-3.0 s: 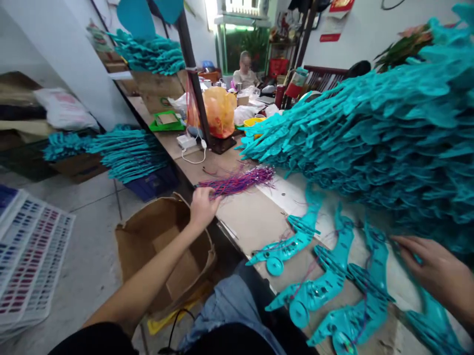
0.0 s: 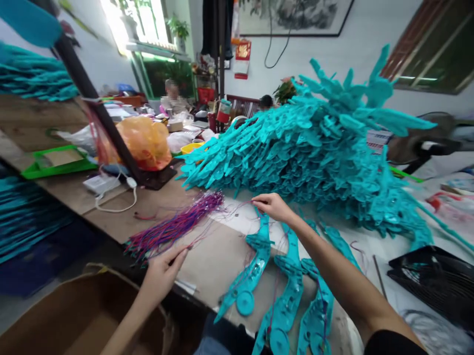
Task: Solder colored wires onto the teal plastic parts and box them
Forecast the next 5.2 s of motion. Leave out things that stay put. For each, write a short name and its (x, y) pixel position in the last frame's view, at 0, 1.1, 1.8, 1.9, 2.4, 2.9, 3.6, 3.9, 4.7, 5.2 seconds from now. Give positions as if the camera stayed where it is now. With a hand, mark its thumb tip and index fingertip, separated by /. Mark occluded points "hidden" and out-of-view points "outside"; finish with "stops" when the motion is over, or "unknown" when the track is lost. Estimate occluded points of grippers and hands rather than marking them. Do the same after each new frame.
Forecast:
red and purple wire lead: (218, 223) (308, 154) (311, 153) hidden hidden hidden hidden hidden hidden hidden
red and purple wire lead: hidden hidden hidden hidden hidden (168, 201) (162, 162) (211, 160) (234, 140) hidden
left hand: (186, 249)/(191, 246) (269, 154)/(267, 156) (272, 160)/(270, 158) (259, 162)/(257, 158) (145, 221)/(143, 222) (133, 196)/(135, 200) (125, 154)/(128, 155) (180, 149)/(182, 146) (214, 139)/(216, 138) (146, 190)/(146, 194)
right hand: (253, 202)/(250, 204) (352, 166)/(348, 166) (365, 166)/(358, 162) (368, 170)/(366, 164) (248, 207)/(245, 206) (198, 201)/(195, 199) (195, 164)/(197, 170) (239, 175)/(238, 175) (251, 160)/(249, 155) (237, 184)/(234, 181)

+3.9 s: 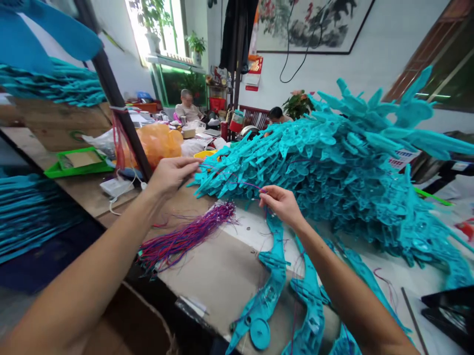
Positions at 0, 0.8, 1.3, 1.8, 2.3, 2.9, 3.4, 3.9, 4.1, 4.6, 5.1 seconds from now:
bundle of red and purple wires: (187, 237) (187, 237) (187, 237) (187, 237) (183, 229) (176, 232) (180, 230) (185, 229) (185, 231) (184, 228) (188, 225)
red and purple wire lead: (231, 176) (250, 153) hidden hidden hidden hidden hidden hidden hidden hidden hidden
left hand: (201, 163)/(202, 159) (230, 151)/(232, 150) (161, 201)/(161, 205) (166, 246)/(164, 250) (164, 236)/(165, 240) (153, 205)/(155, 207) (160, 225)/(156, 214) (154, 232)/(158, 227) (159, 240)/(158, 238) (161, 222)/(160, 226) (155, 219)/(152, 225)
right hand: (259, 193)/(257, 192) (268, 175)/(265, 169) (253, 200)/(249, 196) (217, 229)/(214, 230) (193, 224)/(187, 218) (177, 227)/(172, 227) (181, 230)/(179, 232) (181, 246)/(179, 246) (193, 224)/(189, 218) (208, 206)/(206, 207) (191, 243)/(189, 239)

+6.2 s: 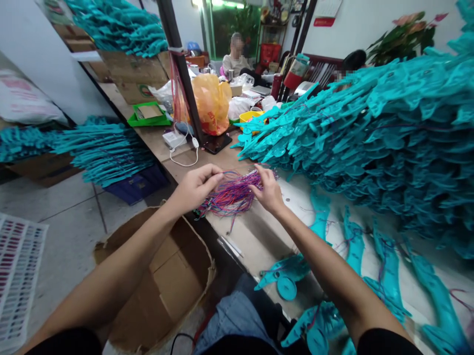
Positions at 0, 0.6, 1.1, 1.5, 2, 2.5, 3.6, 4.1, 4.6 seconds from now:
red and purple wire lead: (236, 174) (253, 159) (256, 159) (254, 161) (249, 159) (381, 216) hidden hidden hidden
red and purple wire lead: (233, 221) (233, 221) (233, 221) (233, 221) (233, 221) (233, 221) (233, 221) (233, 221) (250, 227)
left hand: (223, 175)/(222, 181) (244, 163)/(240, 169) (249, 162)/(245, 169) (245, 160)/(242, 166) (223, 139)/(219, 143) (331, 187)/(316, 194) (445, 232)/(443, 222) (221, 201)/(221, 203) (242, 238)/(238, 242)
right hand: (250, 185)/(249, 173) (260, 161)/(260, 167) (260, 159)/(260, 165) (263, 160)/(261, 167) (278, 177)/(273, 180) outside/(447, 252) outside (404, 213)/(397, 210) (262, 219)/(251, 212)

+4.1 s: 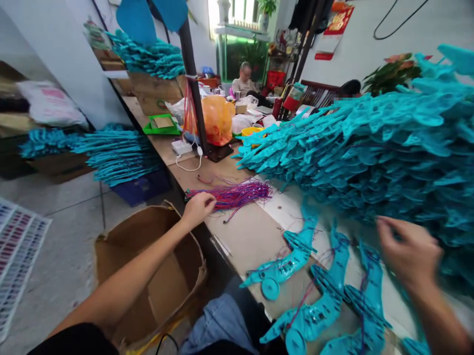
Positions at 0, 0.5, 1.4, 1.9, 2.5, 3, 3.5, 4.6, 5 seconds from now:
red and purple wire lead: (233, 213) (243, 227) (258, 159) (350, 174) (411, 170) (416, 173) hidden hidden hidden
left hand: (216, 202)/(216, 204) (231, 234)/(227, 238) (238, 151)/(234, 157) (308, 145)/(302, 154) (346, 157)/(343, 163) (346, 164)/(343, 170) (295, 170)/(292, 173) (207, 181)/(208, 185) (206, 178)/(207, 179)
right hand: (375, 219)/(370, 218) (252, 221)/(242, 214) (291, 158)/(285, 164) (432, 202)/(424, 200) outside outside outside (232, 197)/(232, 191) (237, 188)/(237, 184)

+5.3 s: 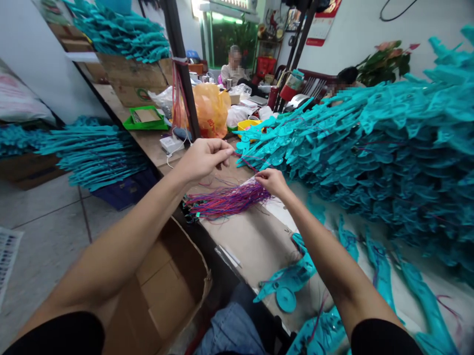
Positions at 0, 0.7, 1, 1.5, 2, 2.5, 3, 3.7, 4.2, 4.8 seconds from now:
red and purple wire lead: (247, 164) (253, 168) (257, 169) (249, 174) (251, 185) (247, 166) (269, 146) (270, 159) (284, 181) (282, 181)
left hand: (235, 152)/(233, 157) (246, 163)/(241, 169) (246, 164)/(242, 170) (236, 163)/(231, 170) (240, 184)/(234, 191) (233, 166)/(224, 172) (245, 137)/(237, 147) (257, 163)/(248, 167) (278, 195)/(277, 191) (278, 195)/(275, 193)
right hand: (253, 179)/(253, 180) (259, 163)/(261, 174) (264, 162)/(264, 172) (267, 188)/(269, 190) (262, 173)/(265, 185) (272, 165)/(268, 172) (305, 146)/(297, 148) (285, 165)/(282, 169) (297, 156)/(287, 160) (286, 168)/(279, 171)

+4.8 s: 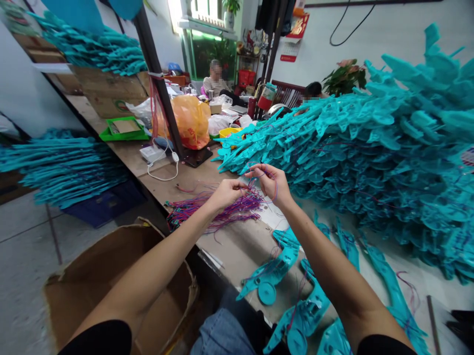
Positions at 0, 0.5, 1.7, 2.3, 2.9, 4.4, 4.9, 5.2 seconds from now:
red and purple wire lead: (253, 178) (245, 177) (245, 179) (258, 146) (257, 161) (265, 190) (263, 181) (263, 184)
left hand: (251, 191)/(249, 191) (242, 181)/(242, 183) (232, 171)/(230, 170) (225, 128)/(225, 133) (256, 177)/(253, 176) (263, 186)/(261, 190) (244, 170)/(244, 167) (256, 188)/(252, 191)
right hand: (254, 167)/(250, 170) (246, 181)/(244, 183) (262, 188)/(257, 187) (284, 167)/(281, 172) (269, 159)/(271, 159) (267, 189)/(266, 186) (292, 175)/(292, 175) (275, 172)/(275, 172)

